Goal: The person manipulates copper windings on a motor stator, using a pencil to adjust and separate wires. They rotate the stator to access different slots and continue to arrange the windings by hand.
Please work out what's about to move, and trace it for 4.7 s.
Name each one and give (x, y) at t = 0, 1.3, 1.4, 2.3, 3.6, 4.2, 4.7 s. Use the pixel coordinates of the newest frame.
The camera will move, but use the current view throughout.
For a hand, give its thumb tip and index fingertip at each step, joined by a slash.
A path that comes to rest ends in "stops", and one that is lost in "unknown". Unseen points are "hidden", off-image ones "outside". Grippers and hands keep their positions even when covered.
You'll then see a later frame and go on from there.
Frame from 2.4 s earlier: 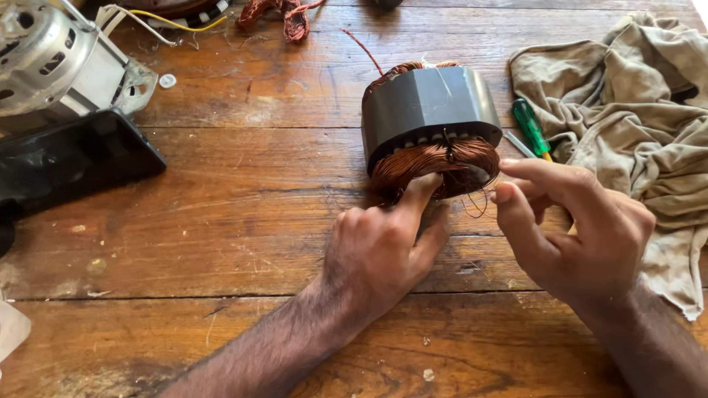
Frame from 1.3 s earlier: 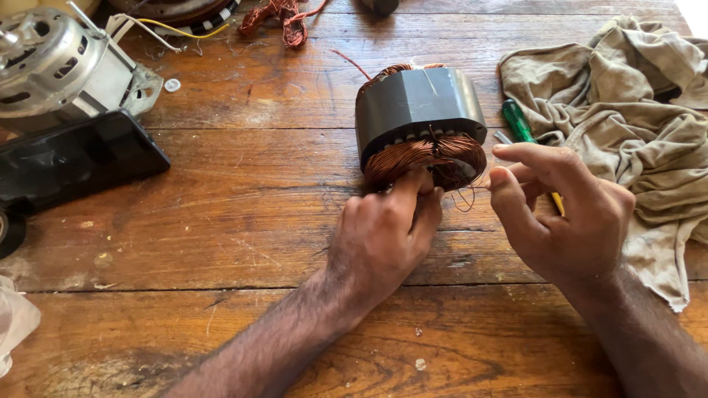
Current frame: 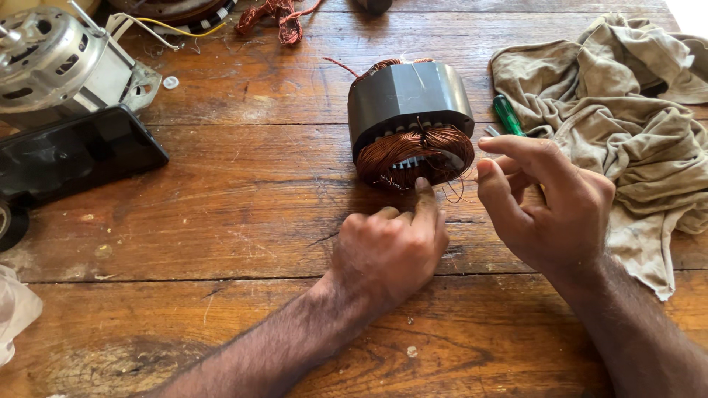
left hand: (438, 218)/(422, 182) (433, 216)/(409, 213) (428, 217)/(406, 212) (430, 205)/(411, 172) (436, 210)/(405, 169) (423, 186)/(413, 162) (425, 196)/(417, 177)

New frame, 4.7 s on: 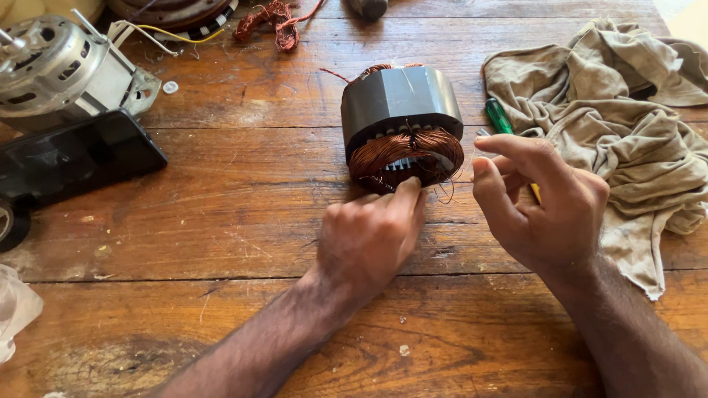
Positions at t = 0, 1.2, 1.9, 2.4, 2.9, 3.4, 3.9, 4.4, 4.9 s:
crumpled beige cloth rag: (604, 133) (604, 133) (604, 133) (604, 133) (592, 120) (609, 119) (608, 117) (598, 120) (598, 138)
left hand: (418, 197)/(410, 179) (430, 202)/(410, 163) (395, 188)/(380, 172) (414, 175)/(403, 187) (658, 376)/(620, 345) (595, 124)/(576, 92) (579, 86)/(590, 113) (607, 283)/(643, 233) (377, 170)/(358, 88)
right hand: (482, 160)/(488, 143) (487, 153)/(489, 137) (494, 140)/(498, 121) (566, 98)/(567, 79) (631, 70)/(645, 80) outside/(687, 64) (634, 85)/(606, 77) (685, 63)/(678, 105) (570, 110)/(584, 98)

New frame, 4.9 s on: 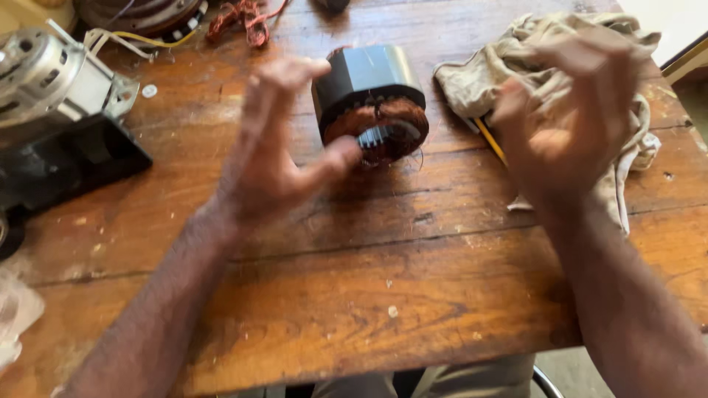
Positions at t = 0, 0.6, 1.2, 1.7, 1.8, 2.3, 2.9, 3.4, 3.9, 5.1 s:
left hand: (351, 146)/(323, 68) (362, 166)/(332, 142) (361, 162)/(330, 162) (346, 161)/(326, 170) (345, 159)/(327, 168) (342, 156)/(321, 168) (335, 157)/(318, 165) (335, 162)/(318, 175) (334, 167)/(318, 173) (352, 169)/(346, 160)
right hand: (520, 72)/(531, 59) (424, 148)/(446, 98) (436, 138)/(455, 89) (435, 141)/(452, 91) (436, 141)/(453, 93) (458, 119)/(485, 52) (459, 119)/(480, 56) (457, 118)/(480, 55) (451, 124)/(459, 66) (444, 131)/(453, 72)

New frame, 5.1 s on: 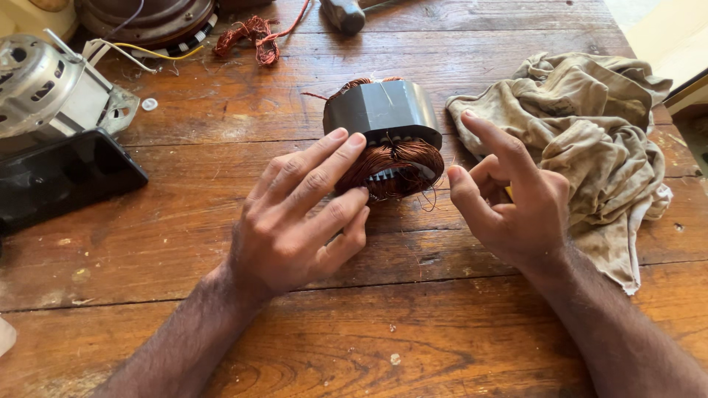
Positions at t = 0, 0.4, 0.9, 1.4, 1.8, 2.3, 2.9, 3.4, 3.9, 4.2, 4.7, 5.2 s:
left hand: (361, 207)/(355, 197) (366, 216)/(360, 204) (378, 223)/(372, 202) (375, 217)/(357, 203) (372, 218)/(353, 208) (354, 199)/(336, 193) (329, 171)/(313, 134) (329, 167)/(310, 128) (332, 166)/(302, 131) (330, 166)/(305, 138) (329, 170)/(317, 166) (350, 198)/(326, 189)
right hand: (458, 171)/(472, 114) (456, 171)/(470, 115) (458, 171)/(472, 115) (459, 171)/(471, 116) (458, 171)/(470, 120) (458, 165)/(459, 136) (458, 167)/(458, 136) (457, 170)/(456, 141) (457, 168)/(456, 141) (458, 170)/(457, 143) (482, 157)/(497, 110) (489, 149)/(506, 105)

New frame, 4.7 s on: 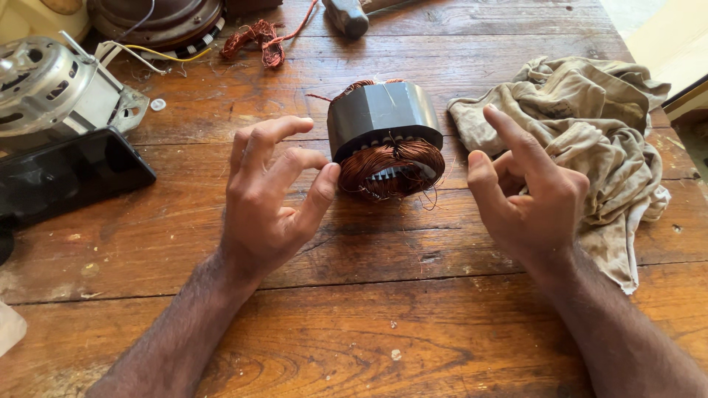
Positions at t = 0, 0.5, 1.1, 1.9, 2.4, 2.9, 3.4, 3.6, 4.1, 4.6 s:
motor stator with copper windings: (386, 138) (386, 138) (386, 138) (386, 138) (386, 138) (387, 138) (392, 132) (389, 132) (396, 153) (397, 157)
left hand: (332, 168)/(321, 165) (353, 196)/(329, 187) (349, 188)/(328, 181) (350, 188)/(331, 186) (374, 193)/(322, 116) (375, 195)/(338, 113) (382, 206)/(335, 118) (364, 186)/(331, 112) (354, 234)/(349, 209) (339, 172)/(347, 133)
right hand: (482, 158)/(497, 112) (489, 150)/(506, 107) (470, 160)/(470, 159) (466, 161)/(469, 159) (458, 166)/(461, 140) (429, 183)/(449, 129) (448, 167)/(462, 123) (465, 162)/(472, 145) (462, 200)/(466, 179) (427, 192)/(475, 143)

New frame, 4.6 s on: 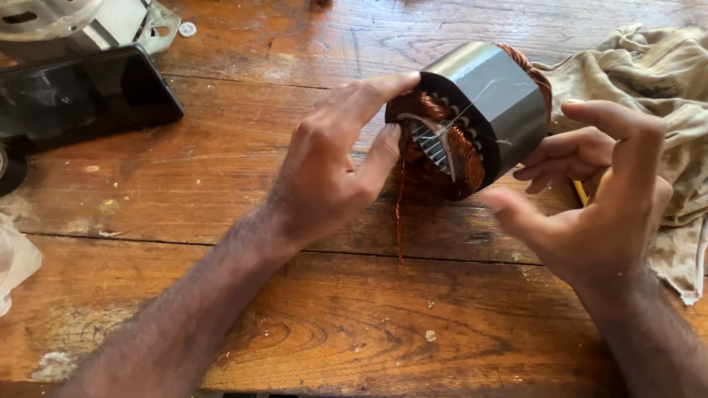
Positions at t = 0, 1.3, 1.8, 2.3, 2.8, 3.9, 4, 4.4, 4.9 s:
motor stator with copper windings: (469, 119) (455, 130) (453, 142) (461, 121) (461, 116) (455, 124) stops
left hand: (394, 131)/(411, 84) (405, 149)/(378, 82) (418, 145)/(403, 111) (382, 126)/(363, 87) (390, 129)/(395, 119) (413, 135)/(393, 73) (405, 143)/(389, 79) (398, 147)/(389, 139) (394, 139)/(382, 141)
right hand: (495, 165)/(570, 113) (509, 165)/(538, 120) (508, 176)/(529, 130) (543, 154)/(562, 107) (530, 145)/(539, 92) (530, 154)/(561, 100) (531, 149)/(571, 90) (528, 143)/(579, 94) (523, 137)/(566, 92)

